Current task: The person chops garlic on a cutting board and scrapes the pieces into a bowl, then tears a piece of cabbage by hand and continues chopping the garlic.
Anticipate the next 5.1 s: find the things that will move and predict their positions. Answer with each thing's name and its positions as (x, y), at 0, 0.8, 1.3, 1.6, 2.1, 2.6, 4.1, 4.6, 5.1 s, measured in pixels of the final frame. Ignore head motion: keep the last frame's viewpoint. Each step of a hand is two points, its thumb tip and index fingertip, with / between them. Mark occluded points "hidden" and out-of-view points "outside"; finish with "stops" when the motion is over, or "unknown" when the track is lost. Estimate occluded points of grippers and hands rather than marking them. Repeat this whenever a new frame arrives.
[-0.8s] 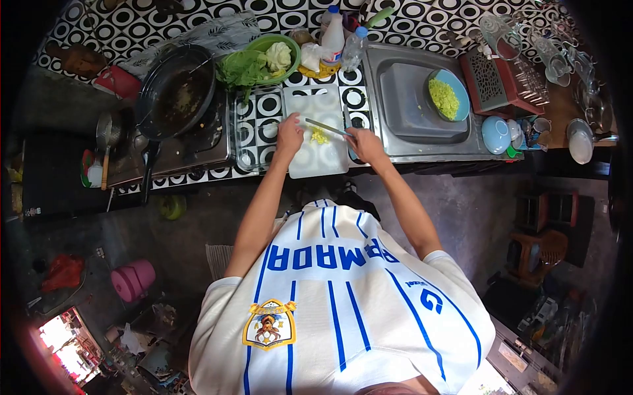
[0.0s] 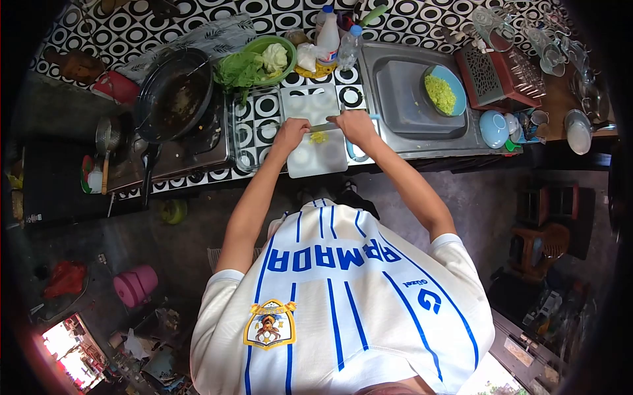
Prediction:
kitchen knife with light blue handle: (330, 126) (329, 150) (333, 139) (331, 130) (328, 125) (327, 122) (328, 131) (328, 136) (323, 142)
right hand: (340, 122)/(331, 119) (344, 163)/(322, 141) (350, 148)/(329, 132) (343, 131)/(320, 122) (343, 123)/(320, 119) (341, 118)/(319, 118) (343, 133)/(318, 122) (340, 141)/(315, 124) (332, 157)/(313, 130)

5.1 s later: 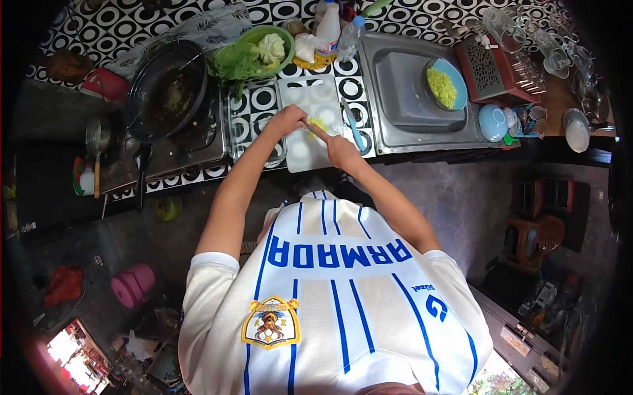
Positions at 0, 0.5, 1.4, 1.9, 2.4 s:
kitchen knife with light blue handle: (323, 136) (320, 137) (323, 134) (325, 131) (327, 123)
right hand: (333, 151)/(314, 124) (328, 152)/(312, 124) (332, 144)/(311, 122) (338, 135)/(312, 123) (340, 124)/(315, 118)

